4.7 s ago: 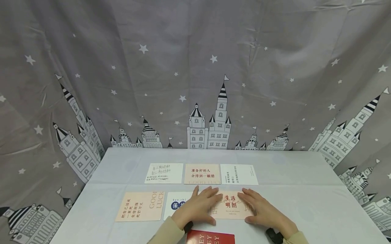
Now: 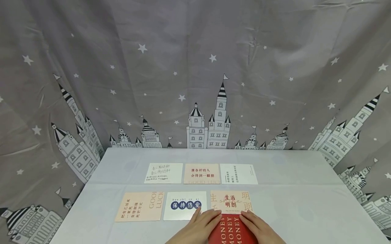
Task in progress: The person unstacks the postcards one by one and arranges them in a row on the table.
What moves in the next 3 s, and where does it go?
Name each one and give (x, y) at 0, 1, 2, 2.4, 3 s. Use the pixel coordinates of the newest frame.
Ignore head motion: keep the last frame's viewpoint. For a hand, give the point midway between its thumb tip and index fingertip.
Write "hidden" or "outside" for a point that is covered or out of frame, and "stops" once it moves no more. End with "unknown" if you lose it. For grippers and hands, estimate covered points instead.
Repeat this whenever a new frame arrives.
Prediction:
red MONEY postcard: (231, 232) (251, 217) (269, 206) (274, 205) hidden
left hand: (217, 230) (231, 217) (251, 206) (256, 204) unknown
right hand: (230, 231) (252, 220) (272, 207) (275, 206) unknown

